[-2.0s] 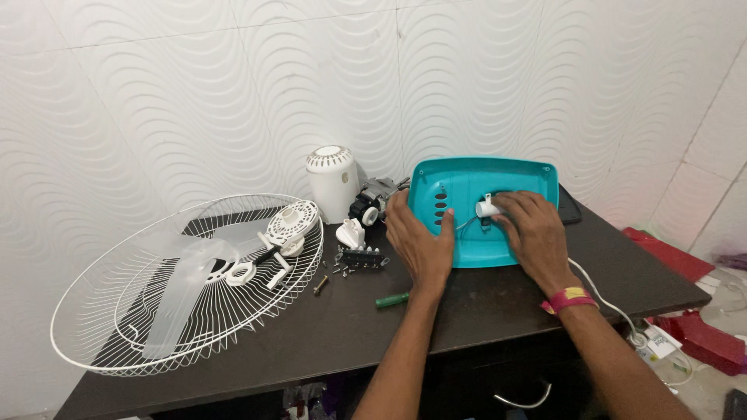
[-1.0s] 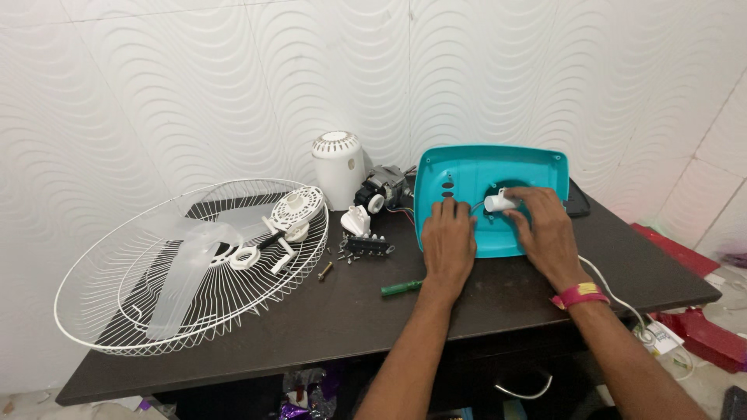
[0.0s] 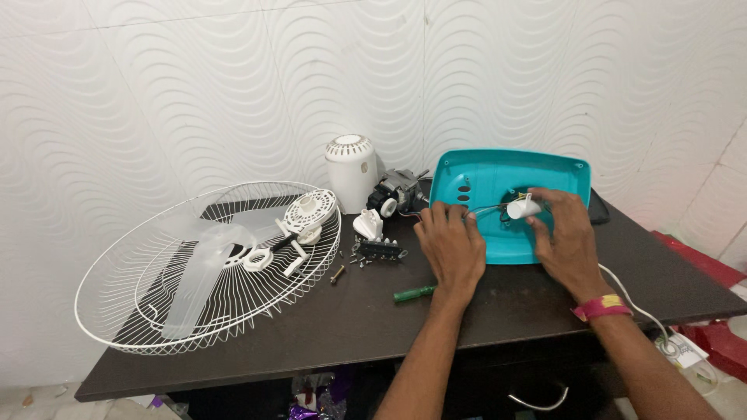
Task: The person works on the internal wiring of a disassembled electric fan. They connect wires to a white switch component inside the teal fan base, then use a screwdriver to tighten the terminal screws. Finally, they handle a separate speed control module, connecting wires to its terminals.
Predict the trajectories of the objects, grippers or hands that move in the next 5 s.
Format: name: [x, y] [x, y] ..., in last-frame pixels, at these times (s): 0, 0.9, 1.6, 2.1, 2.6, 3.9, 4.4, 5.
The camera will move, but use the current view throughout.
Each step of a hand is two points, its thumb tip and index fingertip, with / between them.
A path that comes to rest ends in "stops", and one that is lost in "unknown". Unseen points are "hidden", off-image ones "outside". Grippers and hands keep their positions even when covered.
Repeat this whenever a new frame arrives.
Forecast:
left hand: [473, 216]/[465, 211] [470, 213]/[466, 210] [471, 224]/[465, 218] [474, 226]/[468, 221] [476, 227]/[472, 219] [382, 242]/[381, 238] [362, 272]/[361, 261] [420, 242]/[417, 238]
right hand: [530, 218]/[533, 192] [523, 227]/[538, 201] [533, 215]/[537, 193] [522, 213]/[533, 201] [516, 216]/[524, 201] [516, 223]/[525, 206] [515, 224]/[526, 207] [521, 218]/[530, 201]

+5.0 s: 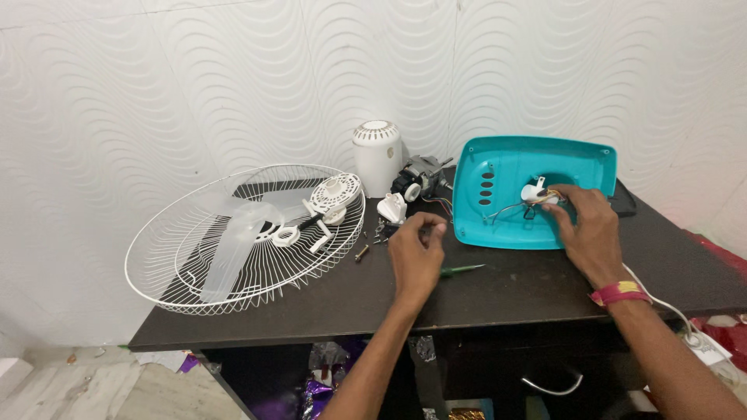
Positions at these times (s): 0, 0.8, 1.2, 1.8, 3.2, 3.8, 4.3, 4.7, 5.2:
left hand: [442, 225]/[440, 222] [526, 187]/[516, 188] [540, 191]/[529, 186] [543, 180]/[535, 177] [535, 182]/[537, 168] [538, 180]/[536, 174] [540, 179]/[531, 179] [531, 189]/[531, 185] [537, 179]/[532, 171]

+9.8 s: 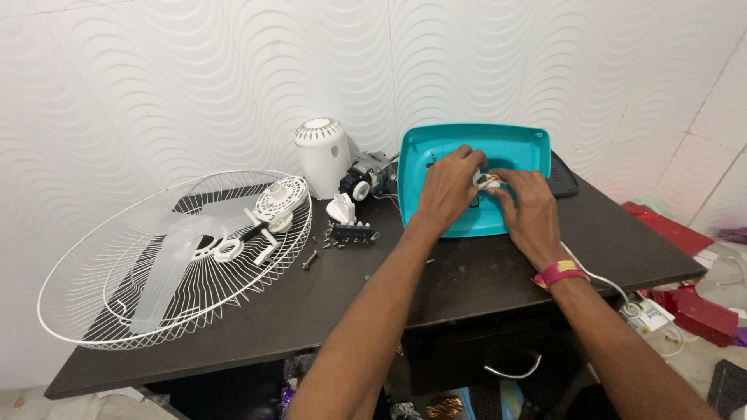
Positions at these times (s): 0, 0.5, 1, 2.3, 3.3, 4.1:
green-handled screwdriver: [368, 278] [368, 278] hidden [488, 176] [487, 174] [493, 178]
right hand: [491, 189]/[495, 175] [493, 191]/[504, 170] [413, 282]/[419, 273] [499, 187]/[495, 172] [495, 183]/[499, 174] [494, 189]/[511, 169]

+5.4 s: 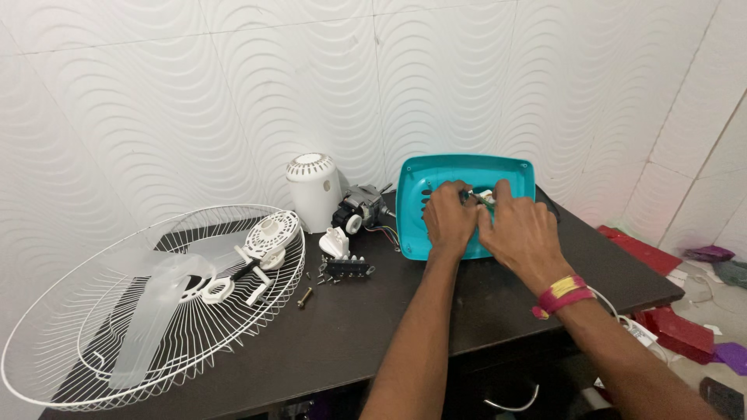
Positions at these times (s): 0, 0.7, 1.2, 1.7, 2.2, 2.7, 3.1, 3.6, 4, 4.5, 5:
white cylindrical component with wires: [484, 198] [475, 201] [476, 202] [478, 200] [471, 201] [472, 199] [472, 214] stops
green-handled screwdriver: [487, 203] [486, 202] [482, 201] [482, 200] [480, 198] [479, 196] [478, 195] [484, 192] [482, 191] stops
left hand: [473, 199]/[468, 188] [472, 198]/[467, 189] [471, 197]/[465, 189] [471, 197]/[464, 189] [476, 196]/[467, 186] [464, 200]/[464, 186] [412, 194]/[379, 167] [410, 214]/[405, 197] [412, 214]/[403, 207] [413, 216]/[407, 201] [413, 216]/[408, 199]
right hand: [484, 210]/[503, 203] [485, 208]/[501, 200] [479, 205]/[498, 215] [484, 208]/[496, 202] [478, 200]/[493, 212] [480, 193]/[498, 210] [483, 195]/[500, 210] [488, 199]/[498, 194] [488, 199]/[496, 195] [495, 207]/[495, 200] [479, 189]/[496, 202]

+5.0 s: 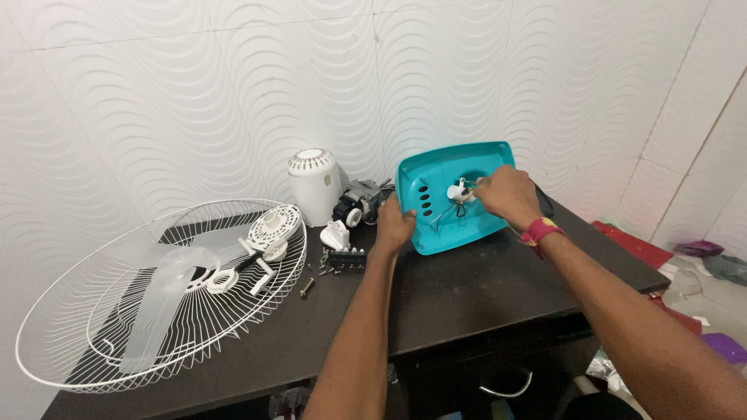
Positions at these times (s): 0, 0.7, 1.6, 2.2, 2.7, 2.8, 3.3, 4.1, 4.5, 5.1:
teal plastic fan base: [458, 196] [458, 197] [472, 212] stops
green-handled screwdriver: [475, 183] [514, 192] hidden hidden hidden hidden hidden hidden hidden hidden
left hand: [412, 210]/[407, 193] [411, 214]/[403, 200] [416, 239]/[387, 211] [439, 249]/[434, 227] [447, 244]/[437, 233] [446, 245]/[440, 239] [446, 239]/[437, 233] [436, 238]/[428, 241] [402, 232]/[397, 232] [349, 268]/[354, 247]
right hand: [476, 183]/[492, 196] [499, 187]/[509, 210] [465, 241]/[458, 221] [460, 234]/[459, 225] [457, 235]/[457, 229] [457, 233]/[458, 226] [456, 234]/[457, 227] [449, 245]/[452, 239] [455, 237]/[456, 226] [466, 234]/[469, 219]

